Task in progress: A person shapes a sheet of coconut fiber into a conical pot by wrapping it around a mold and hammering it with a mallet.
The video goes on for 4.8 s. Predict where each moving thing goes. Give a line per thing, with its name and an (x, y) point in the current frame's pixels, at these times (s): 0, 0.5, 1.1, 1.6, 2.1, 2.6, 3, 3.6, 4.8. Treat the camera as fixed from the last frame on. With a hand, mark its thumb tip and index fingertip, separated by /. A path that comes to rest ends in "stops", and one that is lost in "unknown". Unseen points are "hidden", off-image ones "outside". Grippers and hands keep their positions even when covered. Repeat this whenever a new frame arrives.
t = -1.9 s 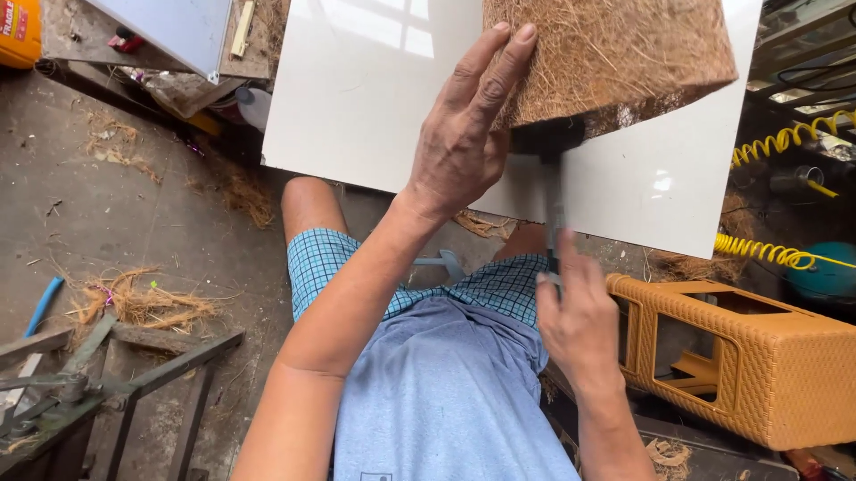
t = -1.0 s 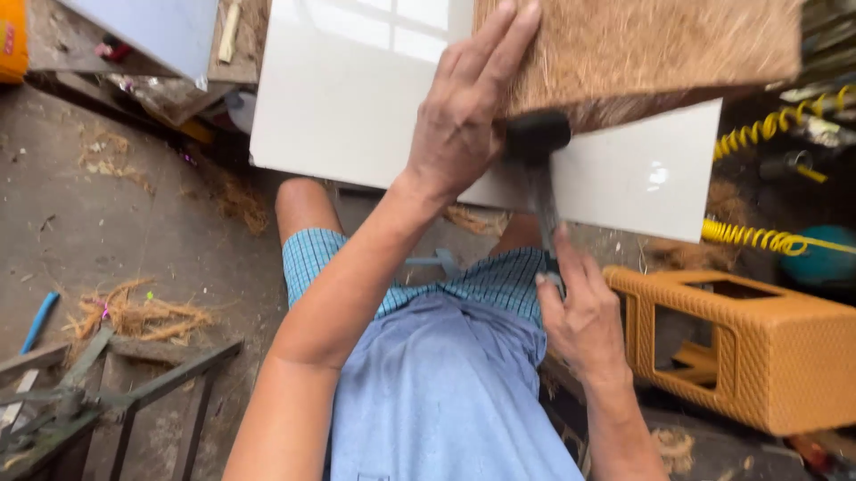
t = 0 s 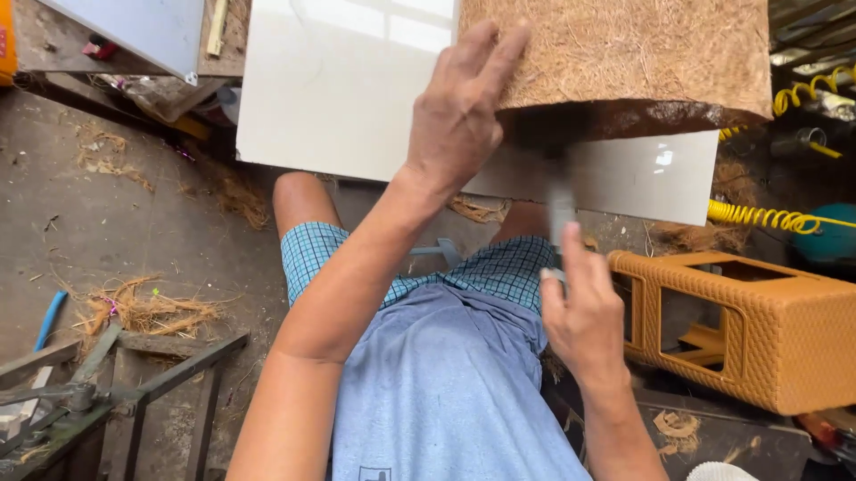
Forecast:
brown coconut fiber pot: (618, 59) (591, 53) (515, 43) (477, 43) (480, 44) (460, 44) (541, 46) (540, 49) (688, 53)
black rubber mallet: (559, 203) (575, 205) (574, 134) (526, 180) (562, 171) (560, 177) (581, 163) (566, 177) (602, 175)
left hand: (468, 86)/(518, 25) (463, 136)/(453, 35) (389, 95)/(347, 62) (400, 109)/(355, 57) (418, 103)/(360, 56) (431, 108)/(349, 46) (426, 104)/(435, 32) (421, 110)/(432, 35) (560, 60)/outside
right hand: (549, 272)/(570, 225) (569, 270)/(599, 217) (563, 198)/(593, 139) (531, 244)/(542, 193) (557, 240)/(579, 183) (555, 247)/(580, 195) (568, 244)/(597, 194) (565, 251)/(580, 191) (575, 251)/(590, 241)

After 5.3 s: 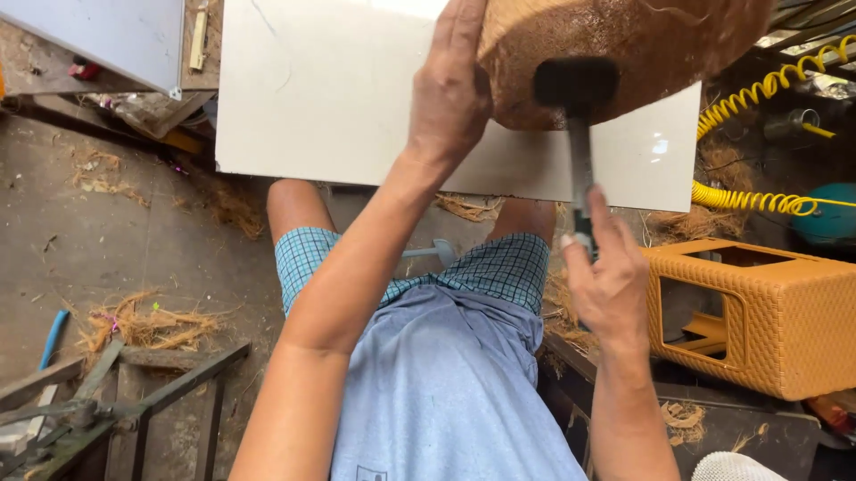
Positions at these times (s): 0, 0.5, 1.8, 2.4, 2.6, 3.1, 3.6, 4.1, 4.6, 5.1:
brown coconut fiber pot: (626, 47) (540, 45) (483, 59) (466, 49) (459, 47) (478, 56) (473, 49) (430, 33) (462, 36) outside
black rubber mallet: (582, 167) (526, 152) (496, 186) (436, 117) (438, 106) (447, 103) (443, 116) (459, 179) (513, 240) (635, 274)
left hand: (462, 64)/outside (391, 99)/(375, 40) (357, 82)/(320, 31) (330, 106)/(291, 38) (340, 103)/(302, 32) (340, 104)/(306, 44) (362, 85)/(302, 37) (329, 103)/(281, 39) (325, 59)/(303, 6) outside
right hand: (570, 237)/(593, 188) (527, 227)/(544, 176) (493, 248)/(499, 187) (449, 190)/(462, 138) (453, 179)/(452, 123) (455, 172)/(462, 109) (459, 175)/(465, 115) (467, 271)/(493, 203) (535, 341)/(546, 260) (639, 382)/(657, 279)

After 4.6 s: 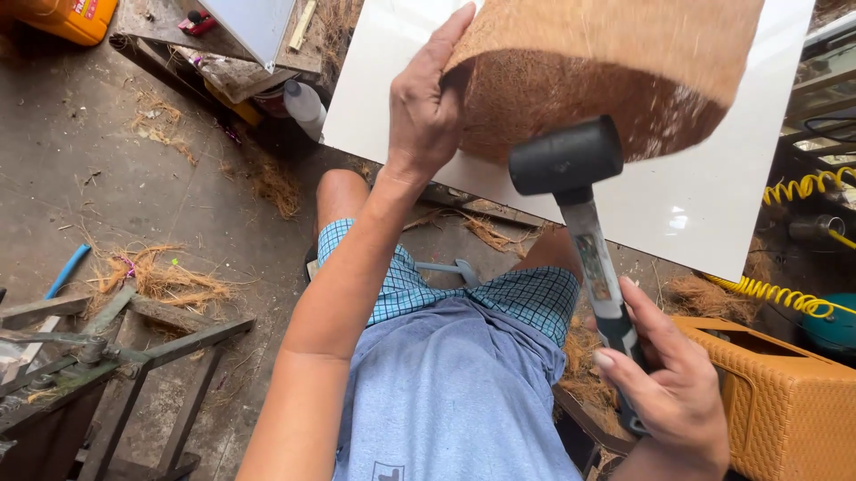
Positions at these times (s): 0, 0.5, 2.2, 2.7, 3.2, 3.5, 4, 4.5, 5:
brown coconut fiber pot: (602, 67) (554, 10) outside outside outside (442, 60) (464, 34) outside outside
black rubber mallet: (594, 261) (704, 317) (641, 202) (655, 161) (726, 111) (667, 109) (582, 258) (567, 233) (564, 198)
left hand: (469, 60)/(465, 10) outside outside (600, 110)/outside (536, 118)/outside (444, 252)/(447, 227) (402, 133)/(438, 85) (491, 80)/outside (522, 94)/(530, 40)
right hand: (598, 360)/(623, 286) (696, 420)/(723, 326) (628, 250)/(665, 192) (621, 178)/(670, 121) (664, 118)/(687, 111) (627, 193)/(693, 122) (559, 336)/(582, 273) (566, 303)/(592, 240) (560, 258)/(586, 201)

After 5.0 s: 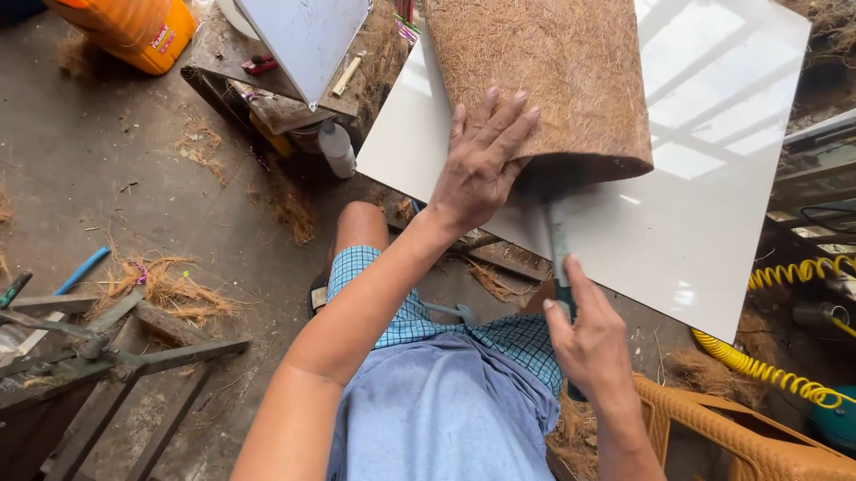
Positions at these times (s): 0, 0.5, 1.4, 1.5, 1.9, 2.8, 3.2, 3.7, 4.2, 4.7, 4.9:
brown coconut fiber pot: (538, 77) (541, 85) (548, 102) (549, 99) (548, 99) (540, 53) (544, 61) (530, 71) (532, 85) (552, 86) (577, 98)
black rubber mallet: (559, 247) (552, 242) (579, 250) (584, 242) (542, 234) (532, 233) (533, 234) (515, 236) (523, 242) (579, 238) (598, 243)
left hand: (526, 154)/(535, 111) (494, 168)/(517, 111) (461, 179)/(488, 105) (461, 181)/(488, 105) (479, 172)/(472, 103) (455, 172)/(467, 105) (482, 172)/(482, 110) (448, 159)/(447, 95) (486, 168)/(458, 101) (523, 159)/(464, 101) (495, 156)/(498, 89)
right hand: (553, 302)/(579, 252) (552, 303)/(571, 256) (579, 299)/(603, 253) (572, 301)/(597, 253) (540, 297)/(557, 246) (527, 292)/(548, 240) (525, 291)/(551, 241) (499, 304)/(524, 254) (520, 305)/(538, 254) (570, 282)/(598, 230) (578, 286)/(614, 239)

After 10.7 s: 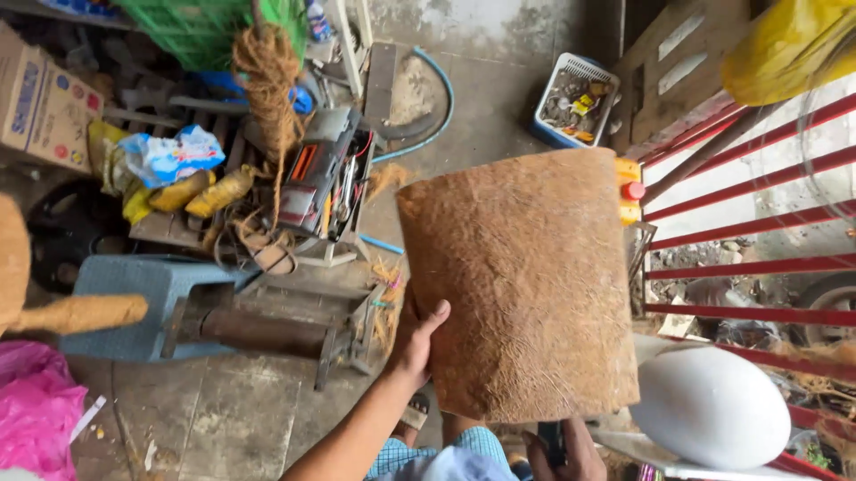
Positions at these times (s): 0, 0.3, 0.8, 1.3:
brown coconut fiber pot: (519, 287) (512, 153) outside outside
black rubber mallet: (551, 441) (572, 286) (562, 59) outside
left hand: (448, 306)/(436, 275) (449, 186)/(440, 179) outside outside
right hand: (528, 434)/(548, 421) (553, 287)/(563, 265) (547, 66)/(559, 56) outside

